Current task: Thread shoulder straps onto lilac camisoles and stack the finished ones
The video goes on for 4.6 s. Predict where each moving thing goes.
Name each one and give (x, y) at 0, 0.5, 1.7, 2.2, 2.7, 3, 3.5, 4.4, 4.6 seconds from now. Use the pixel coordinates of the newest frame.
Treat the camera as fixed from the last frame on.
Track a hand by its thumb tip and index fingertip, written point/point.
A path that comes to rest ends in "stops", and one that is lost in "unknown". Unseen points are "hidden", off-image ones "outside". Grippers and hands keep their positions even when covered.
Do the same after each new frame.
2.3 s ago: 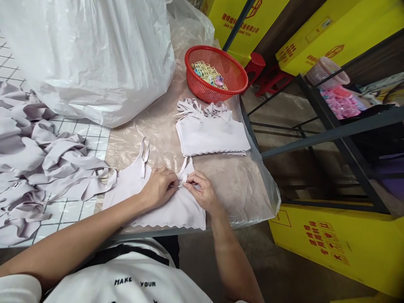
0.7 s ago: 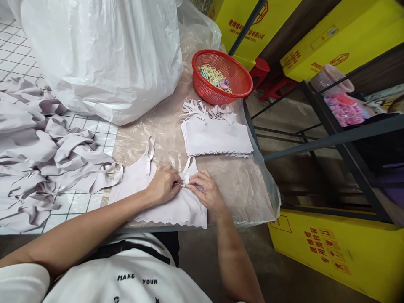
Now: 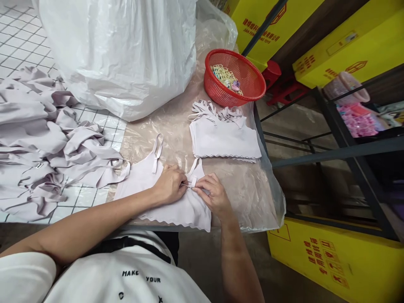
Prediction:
lilac camisole with scalloped hem: (166, 205) (166, 205) (165, 204) (164, 204) (165, 204) (164, 204) (163, 203) (165, 201) (160, 214)
left hand: (183, 186)/(185, 189) (182, 185)/(184, 189) (183, 186)/(183, 191) (182, 186)/(184, 189) (181, 186)/(181, 190) (183, 186)/(181, 189) (186, 185)/(183, 189) (119, 203)/(109, 209) (116, 223)/(99, 221)
right hand: (193, 186)/(193, 190) (192, 185)/(191, 190) (190, 184)/(190, 188) (191, 184)/(192, 189) (191, 185)/(189, 189) (188, 183)/(186, 187) (191, 181)/(190, 186) (201, 220)/(207, 229) (203, 233)/(209, 242)

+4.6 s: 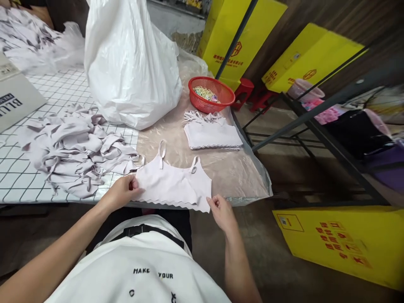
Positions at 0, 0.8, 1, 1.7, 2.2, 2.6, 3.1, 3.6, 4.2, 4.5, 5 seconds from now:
lilac camisole with scalloped hem: (174, 184) (223, 101) (232, 83) (218, 134) (217, 136) (214, 136) (214, 136) (219, 133) (220, 131) (219, 132) (215, 135)
left hand: (145, 190)/(133, 189) (198, 70)/(191, 70) (208, 76)/(201, 76) (201, 142)/(198, 143) (196, 134)/(192, 135) (195, 133)/(193, 133) (196, 123)/(191, 124) (193, 122)/(194, 121) (198, 110)/(201, 108) (202, 131)/(204, 123) (196, 134)/(201, 130)
right hand: (206, 197)/(213, 205) (256, 100)/(262, 98) (256, 92)/(261, 89) (239, 140)/(237, 138) (243, 136)/(240, 135) (232, 133)/(230, 130) (233, 131)/(232, 129) (198, 147)/(197, 146) (199, 141)/(197, 138) (228, 127)/(225, 120) (232, 133)/(234, 127)

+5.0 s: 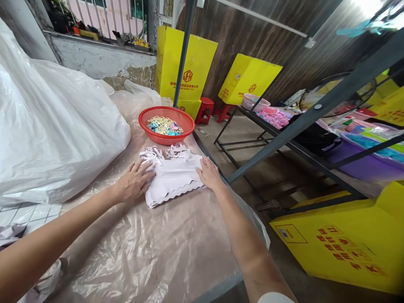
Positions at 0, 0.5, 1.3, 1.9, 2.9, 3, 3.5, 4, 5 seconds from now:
lilac camisole with scalloped hem: hidden hidden hidden outside (80, 293) (82, 293) (28, 284) (55, 297) outside
left hand: (151, 182)/(157, 173) (169, 187)/(170, 172) (171, 191)/(171, 171) outside (53, 278)/(53, 263) (57, 269)/(59, 252) outside/(3, 266) (4, 300)/(19, 283) outside
right hand: (195, 167)/(197, 158) (203, 166)/(200, 160) (198, 166)/(197, 165) (35, 282)/(51, 255) (94, 247)/(102, 236) (97, 243)/(102, 240) (72, 218)/(93, 216) (86, 274)/(90, 272) outside/(26, 257)

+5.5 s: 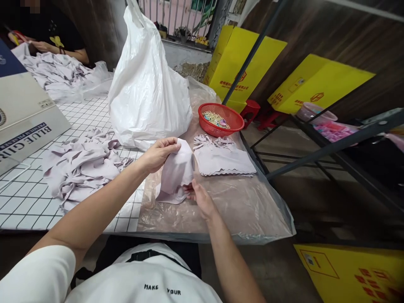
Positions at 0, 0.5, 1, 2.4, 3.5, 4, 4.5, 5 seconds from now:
lilac camisole with scalloped hem: (176, 171) (191, 168) (186, 178) (182, 192) (192, 178) (197, 101) (169, 210) (167, 215)
left hand: (187, 146)/(180, 149) (189, 149)/(184, 123) (205, 158)/(195, 140) (156, 196)/(156, 188) (143, 151)/(147, 150) (146, 68)/(147, 73) (129, 218)/(132, 219) (132, 209)/(126, 205)
right hand: (194, 177)/(186, 184) (211, 153)/(212, 157) (190, 150)/(194, 150) (207, 203)/(210, 194) (241, 183)/(238, 181) (255, 101)/(258, 99) (214, 226)/(209, 226) (201, 219)/(198, 216)

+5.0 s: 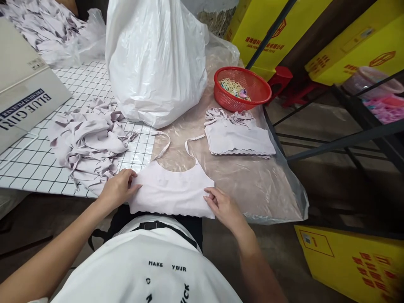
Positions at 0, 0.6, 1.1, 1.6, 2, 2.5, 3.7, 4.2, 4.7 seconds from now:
left hand: (138, 183)/(133, 179) (203, 184)/(206, 175) (200, 185)/(205, 172) (199, 182)/(208, 170) (200, 183)/(208, 170) (200, 183)/(208, 170) (208, 175)/(202, 178) (192, 175)/(191, 177) (188, 182)/(187, 183)
right hand: (208, 198)/(205, 194) (194, 156)/(196, 156) (208, 190)/(201, 190) (197, 169)/(203, 179) (204, 196)/(204, 204) (215, 207)/(211, 209) (209, 167)/(210, 172) (196, 172)/(198, 176) (195, 178)/(197, 183)

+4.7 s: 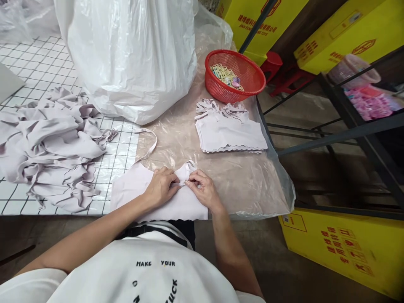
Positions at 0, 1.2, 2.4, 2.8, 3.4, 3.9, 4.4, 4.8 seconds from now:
left hand: (178, 184)/(177, 186) (177, 184)/(177, 188) (176, 185)/(177, 188) (177, 185)/(178, 188) (176, 186)/(177, 189) (178, 185)/(178, 188) (177, 185)/(174, 188) (179, 183)/(179, 176)
right hand: (185, 181)/(187, 186) (184, 181)/(185, 186) (186, 184)/(185, 188) (186, 184)/(186, 188) (184, 187)/(181, 190) (183, 182)/(183, 187) (183, 181)/(182, 184) (205, 191)/(203, 188)

